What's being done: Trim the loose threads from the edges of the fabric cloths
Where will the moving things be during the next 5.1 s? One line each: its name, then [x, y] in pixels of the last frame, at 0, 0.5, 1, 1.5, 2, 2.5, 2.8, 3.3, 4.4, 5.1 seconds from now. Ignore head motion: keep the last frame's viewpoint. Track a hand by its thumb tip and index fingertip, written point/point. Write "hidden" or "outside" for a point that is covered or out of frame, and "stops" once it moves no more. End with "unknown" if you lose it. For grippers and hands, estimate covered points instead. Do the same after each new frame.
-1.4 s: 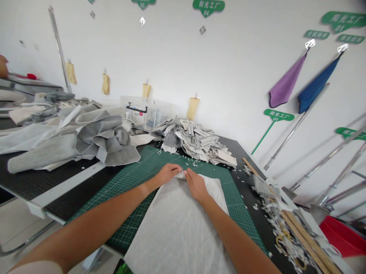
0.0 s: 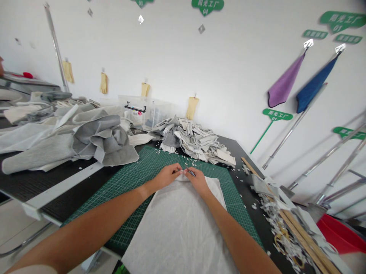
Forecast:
light grey cloth: [174, 227] [177, 223] [191, 212] [222, 184] [240, 177] [238, 176] [234, 173] [233, 173] [222, 177] [150, 128]
blue thread snips: [191, 173] [195, 168] [230, 160] [298, 143] [357, 147] [358, 148] [363, 148] hidden [335, 133] [258, 157]
left hand: [182, 172]/[182, 173] [182, 175]/[181, 175] [182, 179]/[180, 180] [183, 165]/[183, 169] [176, 146]/[176, 154] [175, 143]/[174, 152] [173, 137]/[172, 149] [170, 126]/[165, 139] [195, 107]/[192, 118] [172, 121]/[168, 127]

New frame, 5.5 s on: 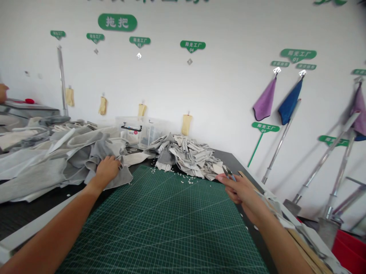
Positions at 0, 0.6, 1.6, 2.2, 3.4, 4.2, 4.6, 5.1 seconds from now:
grey and white two-sided cloth: [166, 155] [166, 155] [166, 155] [167, 155] [186, 217] [188, 219] [188, 227] [189, 234]
blue thread snips: [230, 175] [223, 173] [213, 176] [213, 176] [201, 210] [197, 227] [204, 218] [203, 219]
left hand: [120, 166]/[121, 168] [118, 162]/[114, 156] unknown
right hand: [220, 175]/[219, 179] [213, 176]/[213, 178] [204, 176]/[204, 180] [206, 176]/[206, 181] [193, 207]/[192, 207] [191, 223]/[188, 218] [195, 211]/[198, 222] [196, 215]/[195, 219]

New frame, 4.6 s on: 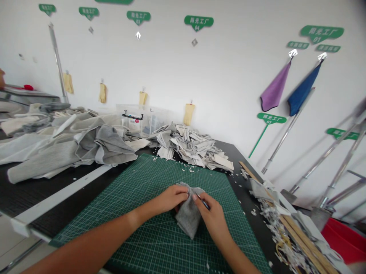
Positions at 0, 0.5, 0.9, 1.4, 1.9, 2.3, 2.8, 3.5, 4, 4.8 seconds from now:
grey and white two-sided cloth: [189, 211] [190, 217] [195, 200] [192, 183] [192, 184] [191, 190] [193, 203] [192, 202] [206, 154] [208, 159]
blue thread snips: [204, 203] [203, 204] [216, 196] [232, 184] [225, 184] [232, 202] [231, 196] [231, 191] [282, 154] [305, 153]
left hand: [189, 197]/[184, 203] [191, 204]/[188, 209] [185, 186]/[186, 191] [175, 170]/[176, 165] [172, 164]/[169, 166] [163, 183]/[164, 185] [162, 180]/[158, 180] [162, 173]/[162, 173] [161, 130]/[160, 129] [158, 126]/[158, 124]

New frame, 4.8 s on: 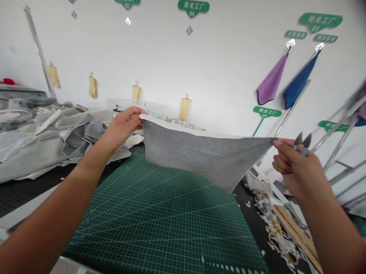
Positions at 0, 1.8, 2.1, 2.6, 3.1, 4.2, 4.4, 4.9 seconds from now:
grey and white two-sided cloth: [200, 155] [200, 196] stops
blue thread snips: [302, 145] hidden [173, 180] stops
left hand: [147, 120]/[148, 118] [170, 178]/[172, 183] [169, 177]/[171, 181] [169, 176]/[169, 177] [170, 178]/[170, 179] stops

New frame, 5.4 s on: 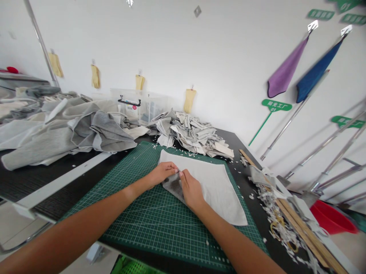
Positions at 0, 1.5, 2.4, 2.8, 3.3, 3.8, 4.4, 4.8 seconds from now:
grey and white two-sided cloth: [209, 186] [209, 186] [191, 188] [191, 188] [187, 183] stops
blue thread snips: [180, 173] [189, 172] [212, 171] [236, 185] [248, 194] [246, 196] stops
left hand: [179, 171]/[178, 172] [178, 171]/[178, 172] [165, 181]/[164, 186] [180, 178]/[183, 183] [242, 209]/[245, 199] [232, 187]/[232, 188] [238, 195]/[238, 194] [235, 192]/[236, 191]
right hand: [182, 174]/[181, 180] [191, 168]/[185, 174] [209, 166]/[206, 170] [233, 185]/[231, 190] [247, 195]/[247, 202] [241, 197]/[240, 198] [242, 199]/[244, 203] [242, 199]/[244, 203]

